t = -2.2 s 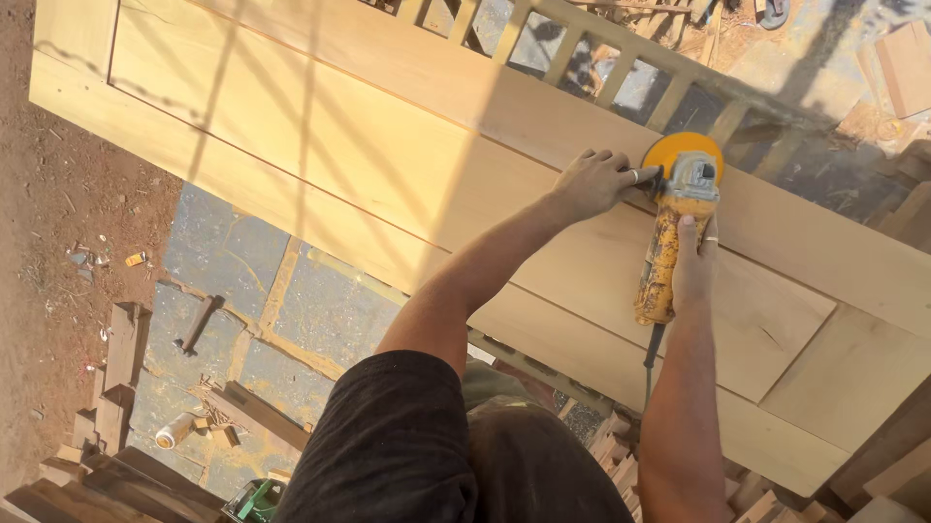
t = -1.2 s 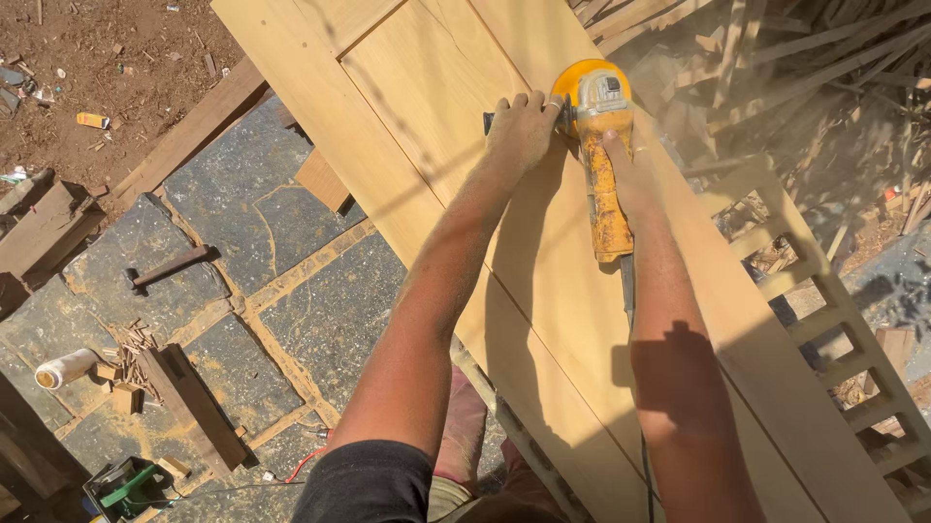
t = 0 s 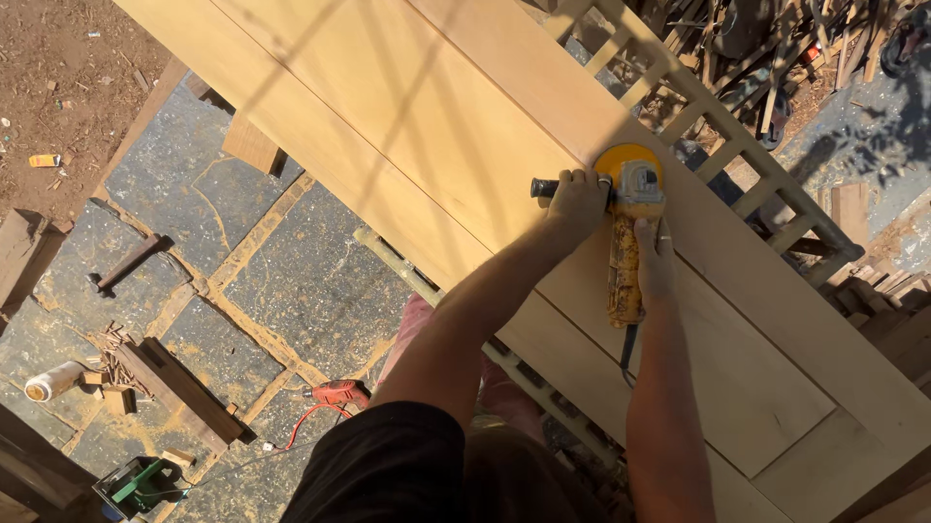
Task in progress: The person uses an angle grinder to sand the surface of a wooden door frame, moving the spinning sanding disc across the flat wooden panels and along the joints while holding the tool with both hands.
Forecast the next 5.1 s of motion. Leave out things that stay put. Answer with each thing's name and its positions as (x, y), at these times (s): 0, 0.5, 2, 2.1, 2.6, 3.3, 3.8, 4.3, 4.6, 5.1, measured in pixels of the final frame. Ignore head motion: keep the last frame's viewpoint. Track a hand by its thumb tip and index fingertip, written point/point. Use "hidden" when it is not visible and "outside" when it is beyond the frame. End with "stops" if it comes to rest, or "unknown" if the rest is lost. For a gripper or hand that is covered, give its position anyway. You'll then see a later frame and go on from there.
yellow angle grinder: (630, 230) (693, 471) outside outside outside (634, 180) (534, 84) outside outside (370, 183)
left hand: (595, 203)/(597, 181) (655, 438)/(659, 419) outside outside outside (630, 144)/(637, 126) (517, 51)/(523, 35) outside outside (349, 139)/(369, 126)
right hand: (643, 220)/(644, 209) (700, 436)/(706, 427) outside outside outside (650, 173)/(656, 168) (535, 66)/(545, 62) outside outside (332, 178)/(388, 172)

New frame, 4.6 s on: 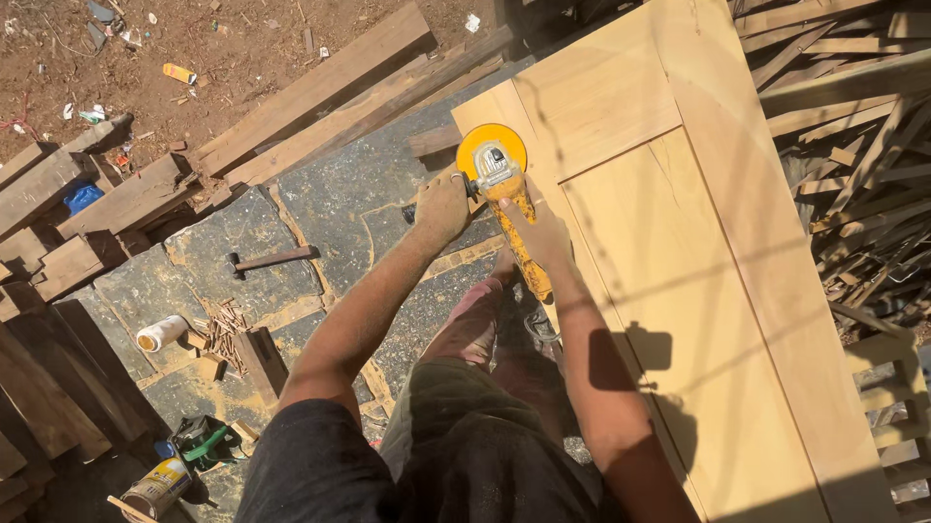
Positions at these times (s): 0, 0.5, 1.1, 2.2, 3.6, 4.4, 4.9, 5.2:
yellow angle grinder: (511, 203) (686, 417) outside outside outside outside outside outside
light wooden panel door: (706, 385) (706, 385) (706, 385) (706, 385) (814, 373) outside outside (854, 505)
left hand: (471, 201)/(459, 185) (669, 371)/(685, 358) outside (833, 334)/(828, 312) outside/(906, 279) outside outside outside
right hand: (508, 204)/(533, 176) (663, 417)/(703, 408) outside outside outside outside outside outside

